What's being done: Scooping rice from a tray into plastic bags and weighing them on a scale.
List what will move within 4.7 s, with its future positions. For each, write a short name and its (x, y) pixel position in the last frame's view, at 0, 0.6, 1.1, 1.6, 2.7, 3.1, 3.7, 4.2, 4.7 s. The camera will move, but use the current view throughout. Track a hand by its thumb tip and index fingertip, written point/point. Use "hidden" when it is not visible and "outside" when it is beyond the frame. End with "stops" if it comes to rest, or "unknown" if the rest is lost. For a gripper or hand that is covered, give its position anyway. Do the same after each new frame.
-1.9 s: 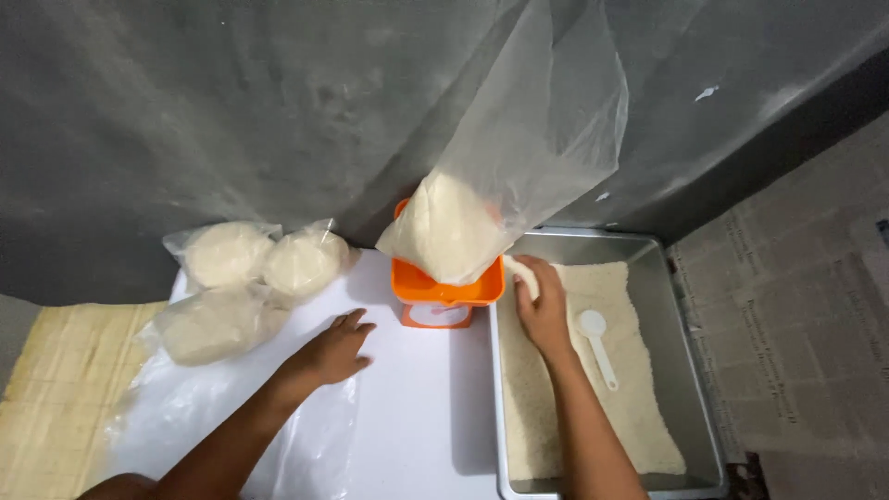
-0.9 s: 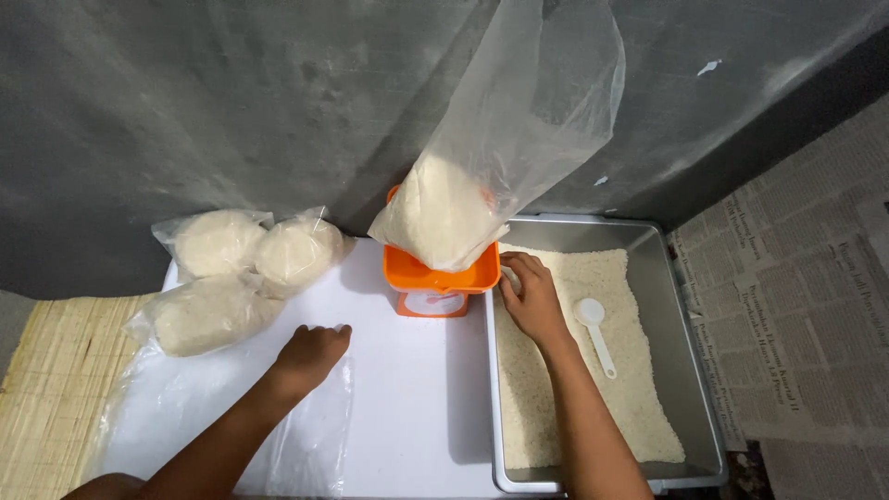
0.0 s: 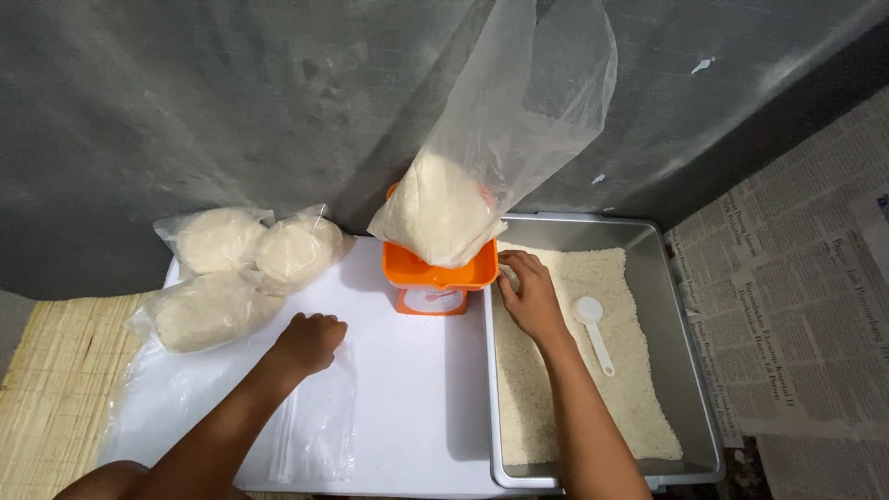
open clear plastic bag of rice: (461, 179) (461, 179) (461, 179) (454, 179) (464, 201) (443, 315) (421, 387) (430, 401) (432, 399)
left hand: (325, 341)/(330, 345) (330, 344)/(334, 336) (325, 301)/(331, 281) (382, 260)/(370, 188) (382, 264)/(386, 187) (356, 365)/(366, 284) (352, 393)/(375, 345) (386, 435)/(436, 430) (364, 430)/(364, 425)
right hand: (502, 274)/(494, 263) (502, 275)/(493, 265) (530, 250)/(524, 245) (479, 258)/(487, 191) (478, 280)/(465, 219) (456, 365)/(441, 306) (426, 401)/(412, 349) (516, 363)/(497, 339) (520, 423)/(490, 415)

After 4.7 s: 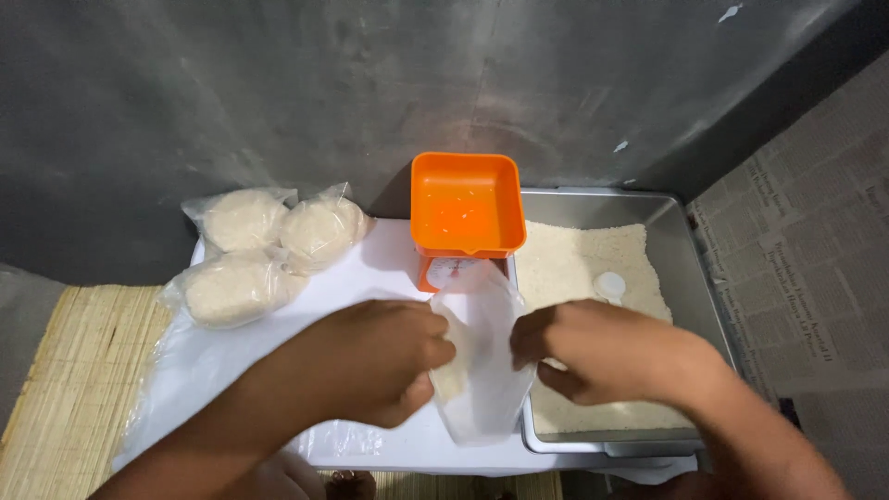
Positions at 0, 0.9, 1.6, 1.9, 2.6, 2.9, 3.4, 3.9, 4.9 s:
open clear plastic bag of rice: (472, 354) (449, 324) (438, 339) (438, 339) (438, 339) (438, 339) (446, 357) (452, 344) (455, 336)
white plastic measuring scoop: (610, 287) (610, 287) (615, 247) (582, 260) (586, 233) (559, 214) (465, 299) (485, 280) (587, 253)
left hand: (412, 380)/(412, 375) (355, 337)/(354, 334) (377, 311)/(396, 294) (380, 315)/(407, 299) (357, 333)/(387, 332) (370, 359)/(385, 365) (379, 386)/(388, 389) (400, 372)/(390, 376) (405, 388)/(405, 358)
right hand: (558, 373)/(529, 369) (635, 300)/(645, 312) (635, 267)/(642, 273) (602, 267)/(611, 272) (597, 232)/(621, 258) (590, 216)/(584, 215) (510, 301)/(507, 269) (532, 268)/(548, 270) (605, 252)/(595, 238)

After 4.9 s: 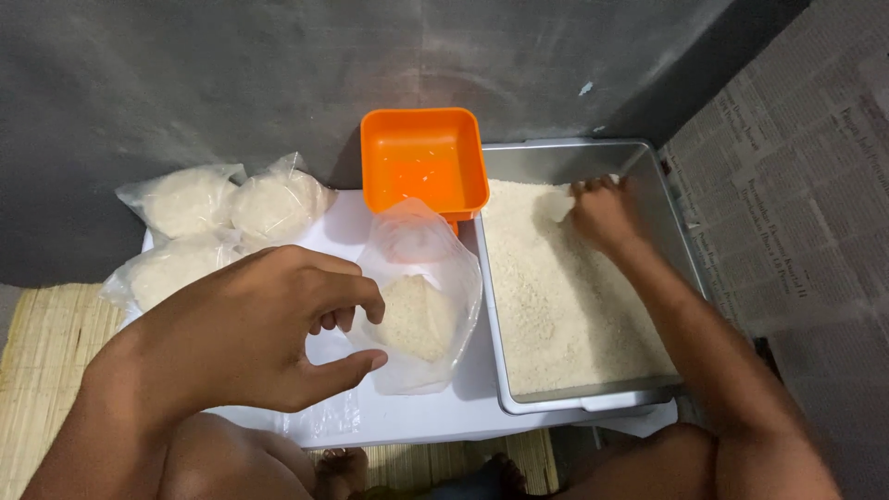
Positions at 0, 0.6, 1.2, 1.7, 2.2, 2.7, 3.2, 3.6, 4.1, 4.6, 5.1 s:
white plastic measuring scoop: (561, 206) (550, 195) (492, 168) (422, 231) (419, 226) (508, 129) (572, 198) (532, 210) (529, 197) (507, 148) (427, 217)
left hand: (363, 364)/(363, 332) (360, 352)/(355, 332) (340, 333)/(339, 337) (351, 322)/(349, 323) (343, 296)/(327, 316) (335, 286)/(326, 300) (334, 283)/(345, 286) (340, 283)/(347, 286) (338, 284)/(343, 286) (344, 285)/(330, 304) (345, 285)/(334, 299)
right hand: (582, 204)/(572, 191) (556, 176)/(552, 191) (531, 182)/(518, 168) (465, 234)/(466, 214) (467, 233)/(467, 217) (536, 141)/(538, 125) (587, 203)/(589, 185) (543, 211)/(547, 203) (542, 196)/(546, 199) (538, 149)/(526, 154) (458, 221)/(476, 199)

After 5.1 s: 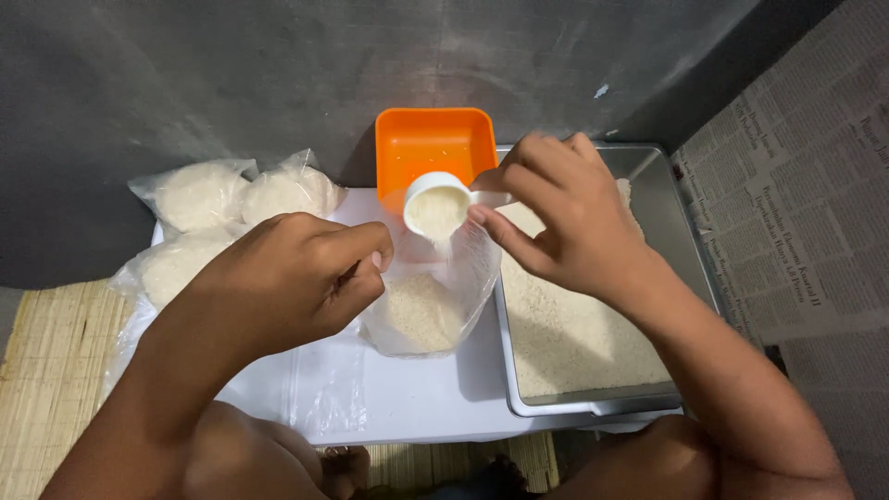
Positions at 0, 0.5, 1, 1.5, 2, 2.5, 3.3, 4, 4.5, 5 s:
open clear plastic bag of rice: (426, 292) (427, 293) (416, 291) (412, 274) stops
white plastic measuring scoop: (443, 206) (468, 221) (457, 243) (477, 188) (468, 194) (568, 112) (573, 170) (576, 202) stops
left hand: (361, 270)/(350, 284) (361, 267)/(365, 273) (344, 230)/(351, 233) (320, 187)/(327, 199) (325, 212)/(331, 218) (383, 260)/(395, 258) (551, 304)/(545, 251) (547, 300)/(539, 255) stops
right hand: (475, 210)/(493, 188) (491, 226)/(508, 223) (486, 260)/(498, 252) (498, 212)/(510, 204) (492, 217)/(501, 212) (587, 129)/(589, 134) (605, 215)/(600, 198) (592, 203)/(589, 206) (595, 193)/(591, 205) (596, 193)/(592, 203)

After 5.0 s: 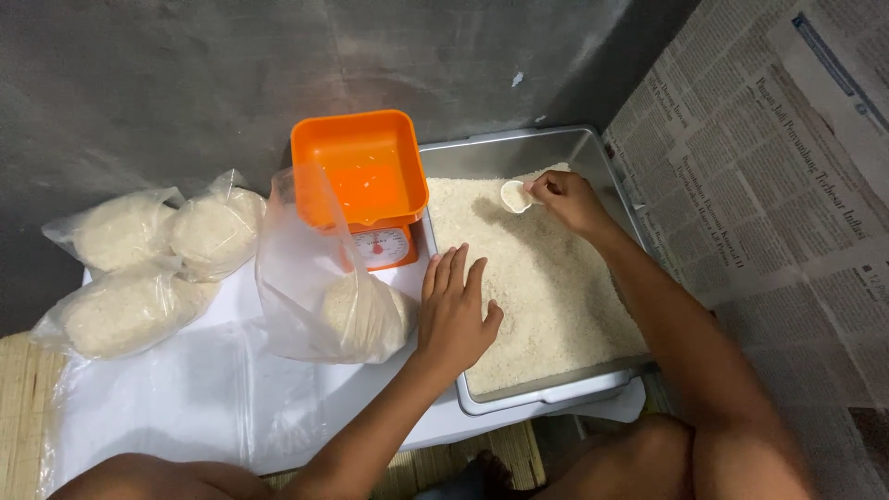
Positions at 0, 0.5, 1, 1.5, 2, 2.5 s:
open clear plastic bag of rice: (338, 292) (338, 292) (339, 304) (339, 309) (335, 308) (319, 309)
white plastic measuring scoop: (518, 196) (456, 163) (305, 198) (299, 215) (293, 217) (410, 142)
left hand: (491, 300)/(481, 261) (535, 437)/(538, 425) (247, 260)/(216, 288) (253, 261)/(230, 295) (249, 261)/(244, 279) (462, 497)/(456, 492)
right hand: (534, 188)/(532, 198) (458, 129)/(479, 160) (330, 206)/(346, 194) (331, 225)/(338, 208) (326, 226)/(334, 218) (429, 153)/(430, 138)

